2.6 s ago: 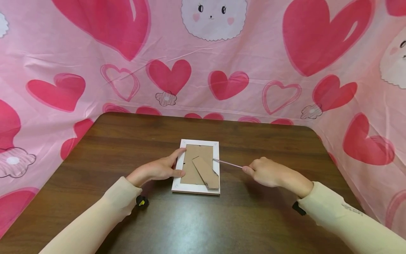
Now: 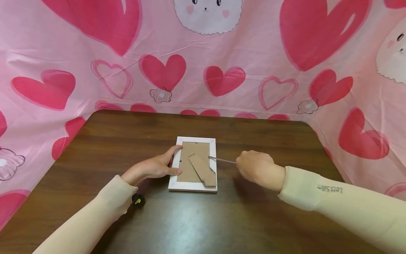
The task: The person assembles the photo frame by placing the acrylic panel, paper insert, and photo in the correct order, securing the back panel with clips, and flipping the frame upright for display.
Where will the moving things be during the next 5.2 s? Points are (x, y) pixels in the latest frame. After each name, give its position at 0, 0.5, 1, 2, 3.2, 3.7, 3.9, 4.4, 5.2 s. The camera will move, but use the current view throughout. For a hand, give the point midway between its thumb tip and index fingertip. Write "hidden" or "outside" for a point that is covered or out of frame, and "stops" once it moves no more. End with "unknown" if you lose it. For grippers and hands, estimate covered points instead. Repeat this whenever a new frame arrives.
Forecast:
screwdriver with black and yellow handle: (242, 164) (241, 161) (240, 159) (241, 155) (242, 151) (237, 148) (244, 144) (260, 144) (269, 144)
right hand: (250, 170) (248, 166) (239, 164) (234, 161) (241, 157) (232, 151) (242, 148) (257, 147) (269, 146)

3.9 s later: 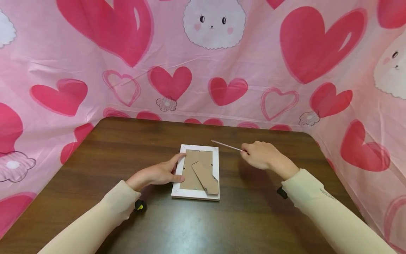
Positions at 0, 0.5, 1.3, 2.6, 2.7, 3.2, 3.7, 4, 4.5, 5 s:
white and cream photo frame: (197, 171) (197, 171) (197, 171) (197, 171) (197, 171) (197, 171) (198, 171) (198, 170) (198, 165) (199, 160)
screwdriver with black and yellow handle: (246, 152) (262, 152) (271, 152) stops
left hand: (185, 167) (185, 167) (185, 167) (180, 168) (179, 169) (181, 178) (182, 177) (185, 172) (184, 164) (184, 158)
right hand: (245, 156) (259, 155) (270, 154) (258, 149) (251, 150) (224, 156) (214, 160) (215, 159) (217, 154) (219, 143)

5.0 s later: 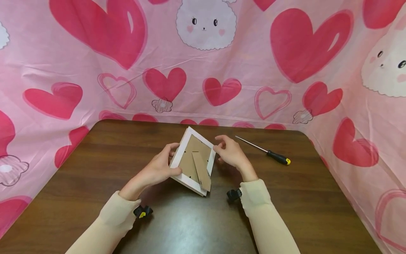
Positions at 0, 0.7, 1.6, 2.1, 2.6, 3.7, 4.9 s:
white and cream photo frame: (194, 160) (191, 155) (191, 152) (197, 151) (206, 151) (211, 160) (209, 163)
left hand: (179, 159) (180, 154) (189, 155) (198, 164) (209, 173) (207, 170) (192, 176)
right hand: (214, 143) (214, 138) (214, 134) (214, 133) (219, 131) (225, 139) (225, 145)

